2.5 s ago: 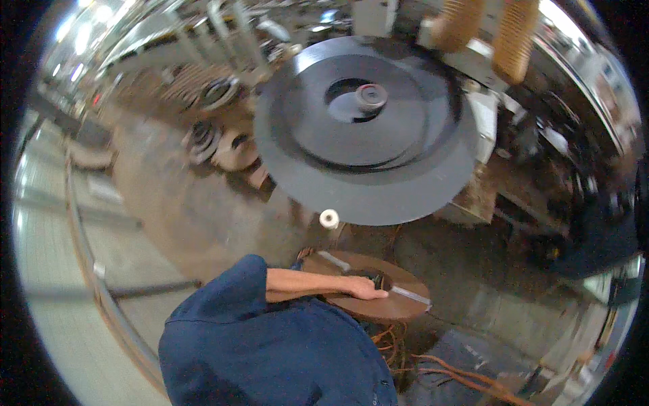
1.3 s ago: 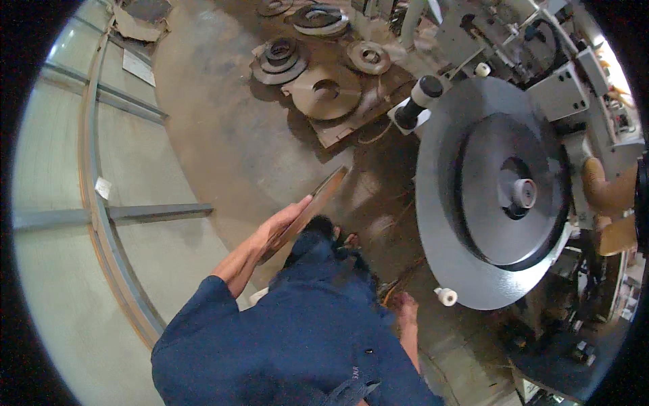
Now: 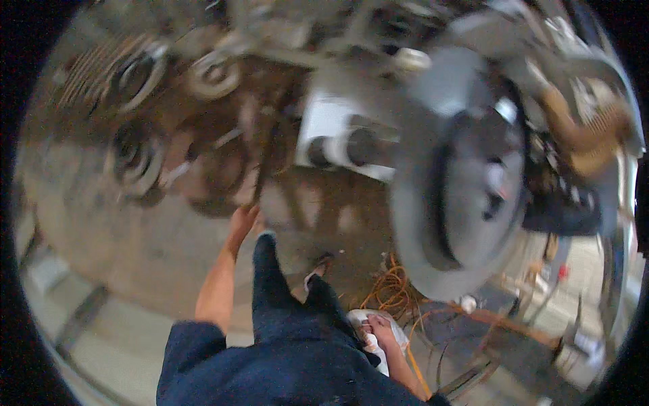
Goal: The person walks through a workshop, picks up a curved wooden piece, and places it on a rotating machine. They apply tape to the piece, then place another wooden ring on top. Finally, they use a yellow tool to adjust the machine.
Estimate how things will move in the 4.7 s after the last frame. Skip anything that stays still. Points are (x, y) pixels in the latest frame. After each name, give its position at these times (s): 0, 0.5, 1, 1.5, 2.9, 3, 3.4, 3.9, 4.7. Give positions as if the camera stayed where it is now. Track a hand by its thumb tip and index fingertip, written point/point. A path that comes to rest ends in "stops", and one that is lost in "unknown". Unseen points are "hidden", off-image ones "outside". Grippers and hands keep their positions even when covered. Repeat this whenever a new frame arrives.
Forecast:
dark gray edge banding coil: (487, 185) (487, 185) (472, 190) (467, 187) (464, 187) (465, 188) (465, 186) (453, 178) (471, 192)
left hand: (253, 204)/(249, 205) (406, 241)/(398, 216) (442, 160)/(421, 129) (433, 182)/(414, 158) (444, 250)/(427, 239) (444, 243)/(430, 224) (441, 177)/(437, 143) (490, 221)/(493, 210) (491, 206)/(499, 188)
right hand: (368, 315)/(363, 315) (433, 313)/(428, 312) (497, 229)/(495, 225) (499, 191)/(497, 186) (493, 132)/(490, 121) (499, 146)/(498, 136) (502, 198)/(503, 193) (502, 195)/(503, 188) (501, 184)/(498, 174)

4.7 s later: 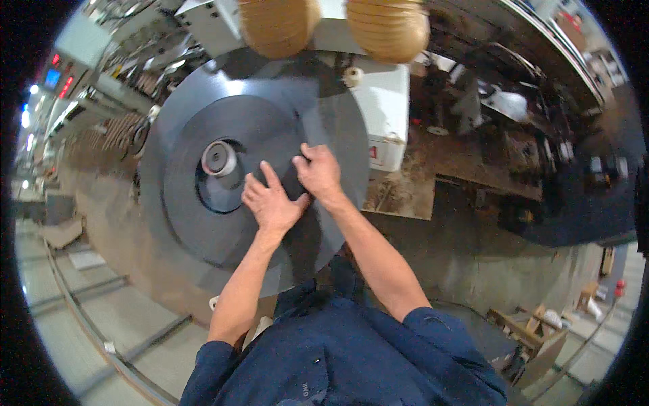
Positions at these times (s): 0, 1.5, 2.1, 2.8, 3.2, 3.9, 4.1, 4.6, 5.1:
dark gray edge banding coil: (229, 178) (216, 162) (207, 174) (216, 167) stops
roll of clear packing tape: hidden hidden (401, 141) (400, 182) (286, 256) (260, 296) (252, 292) (253, 281) (232, 267)
left hand: (305, 195)/(264, 164) (270, 222)/(237, 177) (271, 230)/(232, 207) (399, 218)/(384, 188) (280, 250)/(289, 256) (223, 272)/(238, 260) (260, 304)/(223, 283) (262, 289)/(259, 286) (232, 267)/(243, 269)
right hand: (298, 159)/(306, 147) (394, 169)/(388, 164) (398, 153)/(404, 141) (411, 196)/(405, 189) (295, 252)/(280, 210) (245, 291)/(247, 287) (245, 270)/(247, 268) (252, 253)/(253, 252) (198, 178)/(202, 174)

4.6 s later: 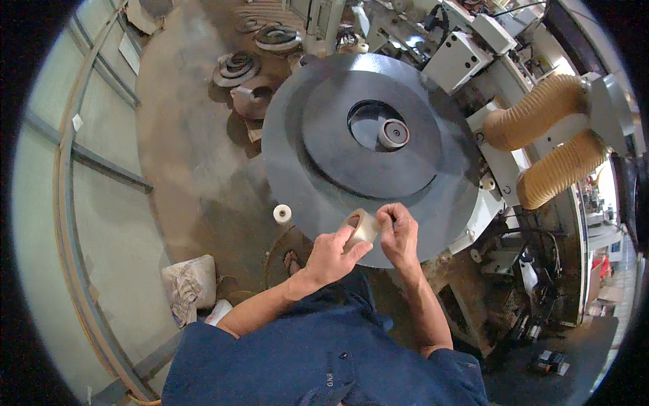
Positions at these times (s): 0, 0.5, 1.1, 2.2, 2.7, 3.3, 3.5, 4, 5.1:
dark gray edge banding coil: (372, 132) (372, 132) (372, 132) (370, 132) (370, 131) (370, 130) (369, 128) (366, 130) (375, 117)
roll of clear packing tape: (359, 230) (348, 205) (350, 193) (349, 200) (350, 200) (351, 201) (351, 201) (348, 204) hidden
left hand: (369, 243)/(357, 238) (355, 205)/(350, 214) (358, 188)/(350, 198) (355, 194)/(349, 207) (355, 194)/(350, 205) (357, 198)/(351, 208) (358, 198)/(353, 209) (349, 205)/(347, 211) (379, 187)/(379, 166)
right hand: (384, 213)/(385, 213) (379, 128)/(381, 129) (368, 135)/(366, 134) (367, 190)/(362, 140) (366, 210)/(363, 142) (365, 200)/(363, 143) (366, 200)/(364, 143) (369, 198)/(351, 144) (408, 176)/(375, 124)

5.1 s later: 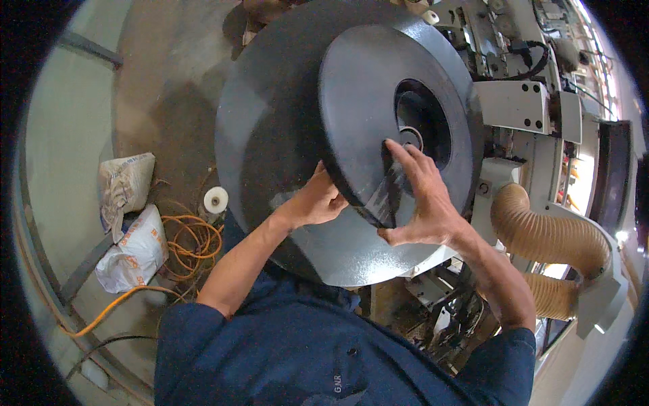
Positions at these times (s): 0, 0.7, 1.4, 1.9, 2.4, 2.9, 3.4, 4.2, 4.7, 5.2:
dark gray edge banding coil: (399, 125) (406, 121) (404, 124) (402, 124) (409, 127) (410, 126) (404, 124) (392, 114) (384, 127) (384, 130)
roll of clear packing tape: hidden hidden hidden hidden (382, 130) (384, 119) (396, 117) (429, 98) (413, 137) (400, 150)
left hand: (350, 201)/(365, 181) (367, 181)/(376, 148) (393, 196)/(392, 176) (379, 195)/(370, 169) (375, 193)/(365, 164) (377, 189)/(362, 160) (368, 187)/(357, 158) (345, 160)/(349, 151) (341, 194)/(344, 189) (385, 181)/(377, 157)
right hand: (391, 229)/(394, 143) (391, 217)/(401, 133) (383, 217)/(413, 129) (414, 138)/(400, 131) (390, 139)/(370, 126) (387, 131)/(381, 107) (406, 116)/(403, 96) (440, 97)/(442, 74) (424, 133)/(430, 110) (408, 148)/(424, 120)

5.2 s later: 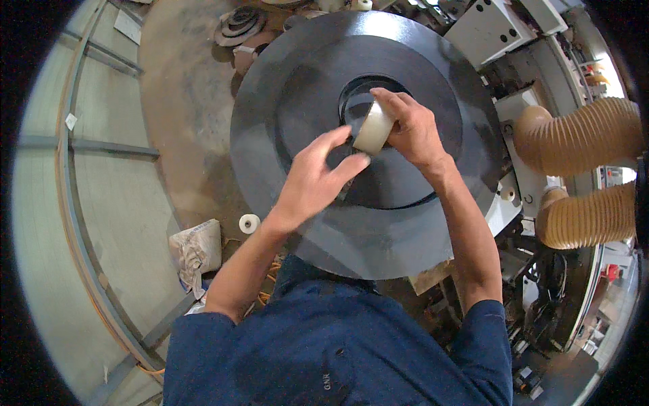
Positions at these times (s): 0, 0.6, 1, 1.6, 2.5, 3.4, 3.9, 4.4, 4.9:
dark gray edge banding coil: (369, 119) (369, 119) (369, 119) (369, 119) (369, 119) (369, 119) (369, 119) (369, 115) (364, 102)
roll of clear packing tape: (375, 127) (369, 112) (369, 137) (333, 202) (312, 231) (305, 217) (316, 212) (341, 217) (341, 213)
left hand: (360, 156)/(352, 142) (378, 97)/(382, 106) (374, 120)/(375, 135) (339, 186)/(336, 210) (331, 209)/(328, 213) (322, 192)/(325, 207) (330, 200)/(332, 206) (348, 197)/(349, 209) (348, 213)/(351, 198)
right hand: (384, 122)/(377, 90) (357, 168)/(366, 148) (364, 163)/(366, 152) (373, 162)/(369, 144) (338, 173)/(366, 139) (338, 219)/(354, 186) (354, 197)/(344, 141) (358, 201)/(344, 147) (372, 197)/(354, 130)

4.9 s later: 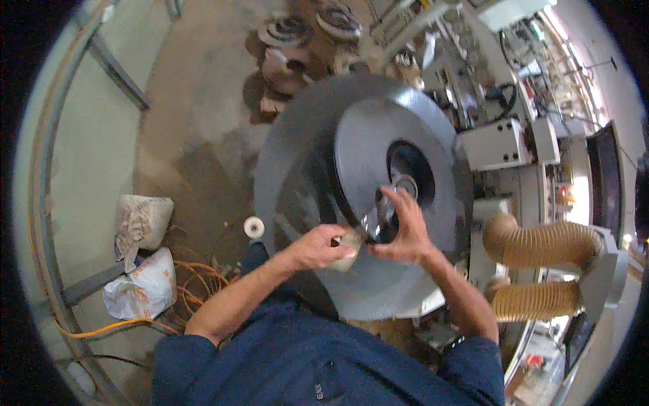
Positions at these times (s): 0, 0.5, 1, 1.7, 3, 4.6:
dark gray edge banding coil: (398, 170) (398, 175) (401, 183) (395, 182) (385, 199) (385, 199)
roll of clear packing tape: (345, 251) hidden hidden (393, 187) (402, 202) (296, 264)
left hand: (353, 254)/(355, 241) (361, 240)/(366, 222) (367, 236)/(377, 209) (360, 212)/(369, 193) (406, 209)/(404, 183) (315, 239)/(311, 249)
right hand: (377, 247)/(387, 189) (380, 252)/(391, 195) (383, 261)/(393, 203) (366, 254)/(382, 199) (338, 259)/(353, 216) (329, 259)/(346, 238)

